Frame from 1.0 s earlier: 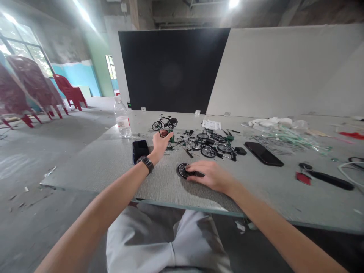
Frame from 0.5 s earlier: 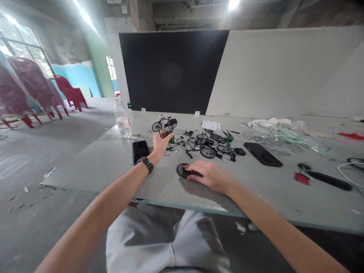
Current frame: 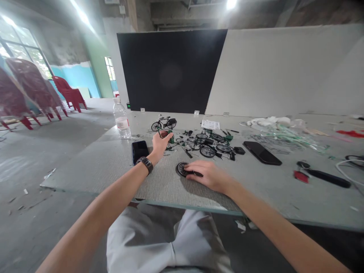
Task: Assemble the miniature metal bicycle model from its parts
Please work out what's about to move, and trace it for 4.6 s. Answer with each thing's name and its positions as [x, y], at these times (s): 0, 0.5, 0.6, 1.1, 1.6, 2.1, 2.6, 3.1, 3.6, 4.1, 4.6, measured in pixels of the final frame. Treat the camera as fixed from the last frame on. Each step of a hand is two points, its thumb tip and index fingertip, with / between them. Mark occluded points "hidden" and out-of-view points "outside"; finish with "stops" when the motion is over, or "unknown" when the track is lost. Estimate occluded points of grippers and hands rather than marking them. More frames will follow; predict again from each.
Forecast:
black spoked miniature bicycle wheel: [184, 169] [185, 168] [185, 168] [185, 169] [192, 139] [182, 143] [183, 143] [184, 144] [187, 142] stops
green miniature bicycle frame: [168, 138] [168, 138] [168, 139] [169, 140] [170, 140] [173, 142] stops
left hand: [173, 133]/[170, 135] [174, 134]/[171, 135] [174, 134]/[172, 136] [175, 135]/[173, 137] [177, 135]/[174, 137] [182, 138]/[180, 140] [184, 141]/[181, 141] [184, 142]/[182, 142] [183, 139]/[180, 139] [184, 141]/[182, 138] [185, 142]/[182, 139]
right hand: [187, 177]/[183, 172] [185, 174]/[181, 164] [186, 170]/[181, 163] [183, 168]/[180, 160] [188, 135]/[187, 131] [184, 140]/[180, 134] [184, 144]/[180, 137] [184, 144]/[182, 137] [186, 140]/[184, 134] stops

